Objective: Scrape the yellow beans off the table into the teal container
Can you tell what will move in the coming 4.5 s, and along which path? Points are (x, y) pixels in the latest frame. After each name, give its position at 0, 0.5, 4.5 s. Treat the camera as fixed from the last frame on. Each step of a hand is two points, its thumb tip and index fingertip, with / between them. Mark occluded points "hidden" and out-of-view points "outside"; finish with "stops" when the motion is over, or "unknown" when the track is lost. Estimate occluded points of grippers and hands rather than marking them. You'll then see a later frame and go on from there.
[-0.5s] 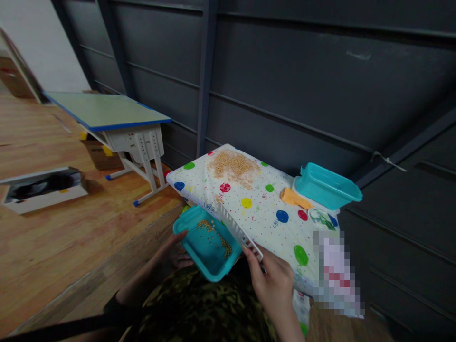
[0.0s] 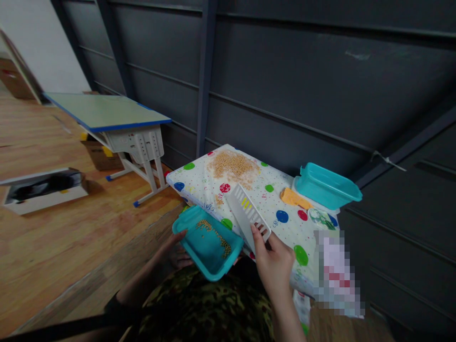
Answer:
white slotted plastic scraper: (247, 217) (233, 217) (221, 216)
right hand: (254, 225)/(251, 246) (243, 228)/(236, 229) (231, 228)/(223, 234)

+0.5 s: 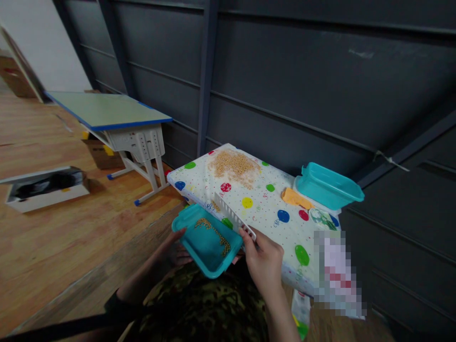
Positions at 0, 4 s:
white slotted plastic scraper: (234, 217) (222, 215)
right hand: (244, 228)/(237, 229) (232, 228)/(224, 234)

